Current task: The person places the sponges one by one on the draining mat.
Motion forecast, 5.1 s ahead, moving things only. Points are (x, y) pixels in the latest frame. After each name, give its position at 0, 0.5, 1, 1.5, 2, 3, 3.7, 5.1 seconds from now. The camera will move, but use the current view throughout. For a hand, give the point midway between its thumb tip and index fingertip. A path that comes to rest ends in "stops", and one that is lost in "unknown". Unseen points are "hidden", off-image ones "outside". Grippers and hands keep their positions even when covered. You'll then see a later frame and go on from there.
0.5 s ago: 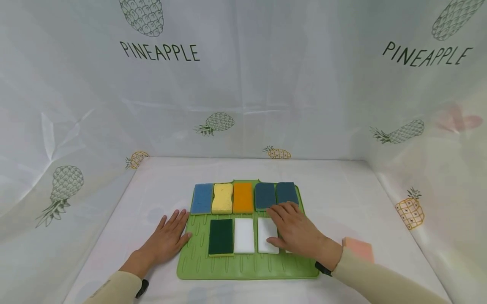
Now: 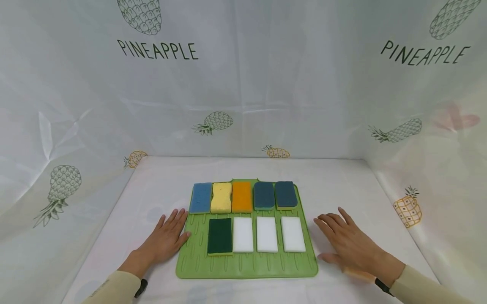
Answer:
pink and orange sponge: (359, 263) (359, 251) (360, 227) (363, 228) (365, 214) (289, 187) (230, 199) (186, 239)
right hand: (320, 241) (351, 255) (358, 230) (369, 232) (372, 219) (294, 190) (233, 203) (190, 243)

